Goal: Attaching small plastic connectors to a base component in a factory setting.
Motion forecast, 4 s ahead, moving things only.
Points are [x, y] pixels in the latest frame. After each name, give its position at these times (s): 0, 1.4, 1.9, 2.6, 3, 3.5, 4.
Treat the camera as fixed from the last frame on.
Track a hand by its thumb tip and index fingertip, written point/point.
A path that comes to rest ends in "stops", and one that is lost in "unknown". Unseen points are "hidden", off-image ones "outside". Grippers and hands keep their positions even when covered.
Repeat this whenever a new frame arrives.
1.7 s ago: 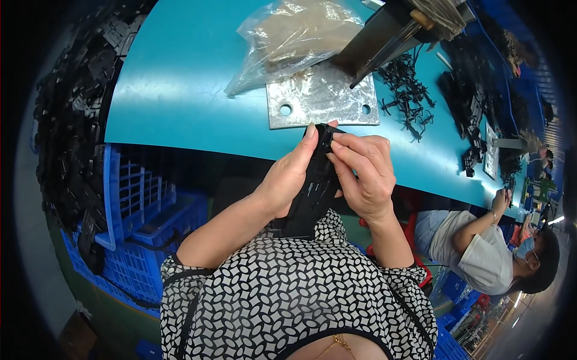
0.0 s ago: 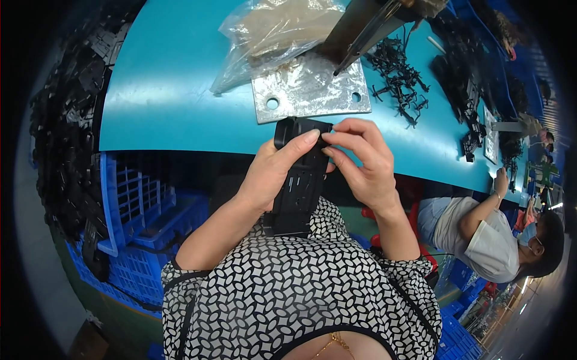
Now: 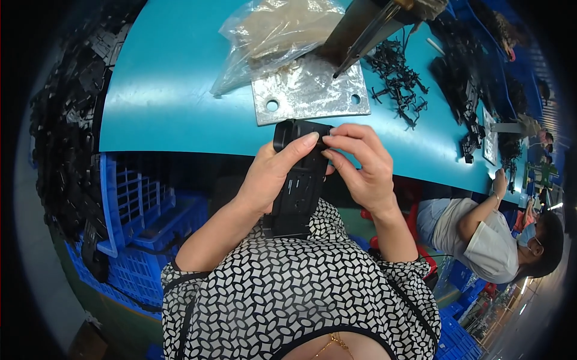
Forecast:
black plastic toy car chassis: [298, 178] [300, 185] [295, 182] [299, 158] [310, 170] [315, 156] [323, 146]
left hand: [310, 133]/[322, 147] [322, 153]/[329, 144] [316, 148]/[324, 147] [285, 116]/[289, 87] [294, 111]/[306, 113] [304, 98]/[315, 105] [311, 89]/[325, 96]
right hand: [333, 152]/[331, 141] [347, 161]/[343, 151] [340, 156]/[333, 145] [317, 137]/[312, 122] [354, 135]/[325, 126] [357, 126]/[341, 114] [367, 122]/[352, 108]

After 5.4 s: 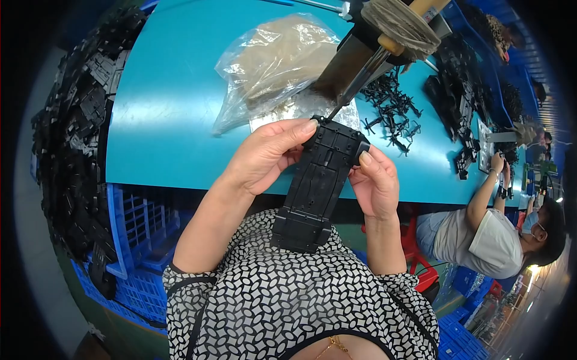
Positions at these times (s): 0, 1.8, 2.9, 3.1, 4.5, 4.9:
black plastic toy car chassis: [318, 184] [316, 185] [317, 186] [317, 185] [285, 176] [284, 174]
right hand: [364, 155]/[349, 142] [366, 156]/[351, 143] [367, 155]/[351, 144] [366, 155]/[351, 145] [341, 148]/[322, 135] [339, 145]/[321, 133]

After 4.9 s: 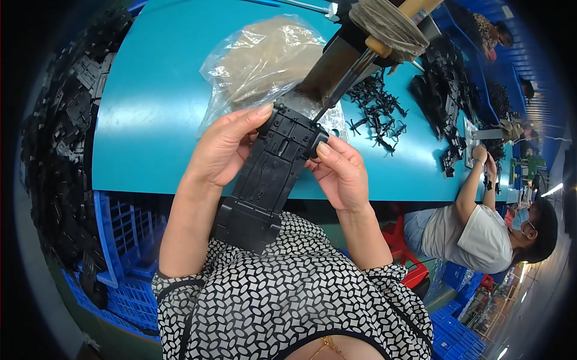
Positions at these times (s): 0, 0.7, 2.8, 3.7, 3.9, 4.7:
black plastic toy car chassis: [270, 177] [269, 179] [273, 178] [279, 182] [290, 181] [306, 171]
left hand: [264, 105]/[279, 115] [261, 105]/[277, 115] [258, 107]/[273, 117] [263, 117]/[275, 124] [277, 119]/[286, 128] [307, 99]/[313, 112]
right hand: [325, 147]/[307, 135] [324, 146]/[305, 135] [321, 146]/[305, 130] [325, 146]/[309, 132] [335, 144]/[319, 134] [363, 140]/[345, 128]

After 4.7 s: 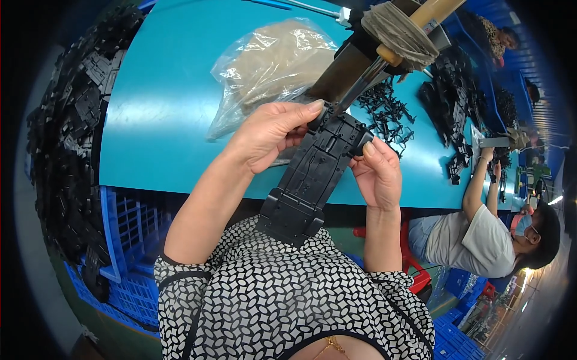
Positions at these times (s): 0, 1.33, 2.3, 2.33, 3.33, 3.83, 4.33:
black plastic toy car chassis: [315, 175] [314, 176] [314, 176] [314, 175] [284, 161] stops
left hand: [318, 104]/[323, 117] [321, 102]/[325, 118] [321, 101]/[323, 118] [321, 101]/[323, 118] [287, 85]/[295, 104] [288, 81]/[295, 100] [289, 82]/[298, 99]
right hand: [371, 146]/[354, 134] [372, 146]/[355, 134] [372, 145]/[356, 133] [372, 145]/[356, 133] [343, 134]/[332, 126] [342, 127]/[329, 119] [343, 128]/[327, 118]

